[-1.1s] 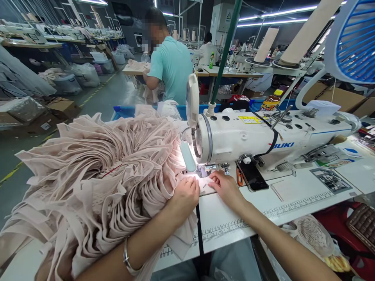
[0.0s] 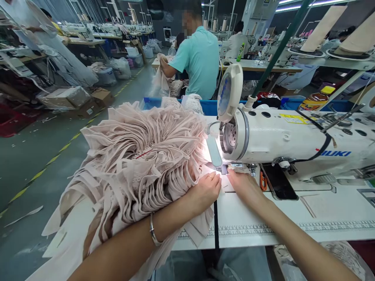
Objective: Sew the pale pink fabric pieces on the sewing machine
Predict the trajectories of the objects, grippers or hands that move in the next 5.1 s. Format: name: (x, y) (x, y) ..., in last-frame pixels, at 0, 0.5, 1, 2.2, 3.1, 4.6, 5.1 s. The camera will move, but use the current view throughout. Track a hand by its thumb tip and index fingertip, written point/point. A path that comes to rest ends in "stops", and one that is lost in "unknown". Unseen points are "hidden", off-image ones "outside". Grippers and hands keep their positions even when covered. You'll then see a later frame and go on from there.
right hand: (232, 177)/(229, 177) (230, 177)/(228, 180) (230, 187)/(224, 177) (233, 177)/(221, 171) (233, 176)/(221, 172) (228, 180)/(224, 180) (228, 176)/(227, 179)

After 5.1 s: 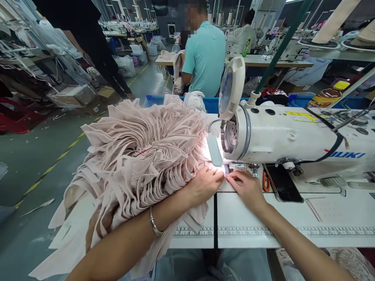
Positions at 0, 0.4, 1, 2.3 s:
left hand: (216, 179)/(217, 182) (215, 179)/(218, 181) (207, 178)/(216, 181) (214, 179)/(210, 182)
right hand: (230, 176)/(228, 179) (236, 182)/(223, 181) (235, 181)/(223, 181) (238, 179)/(222, 169)

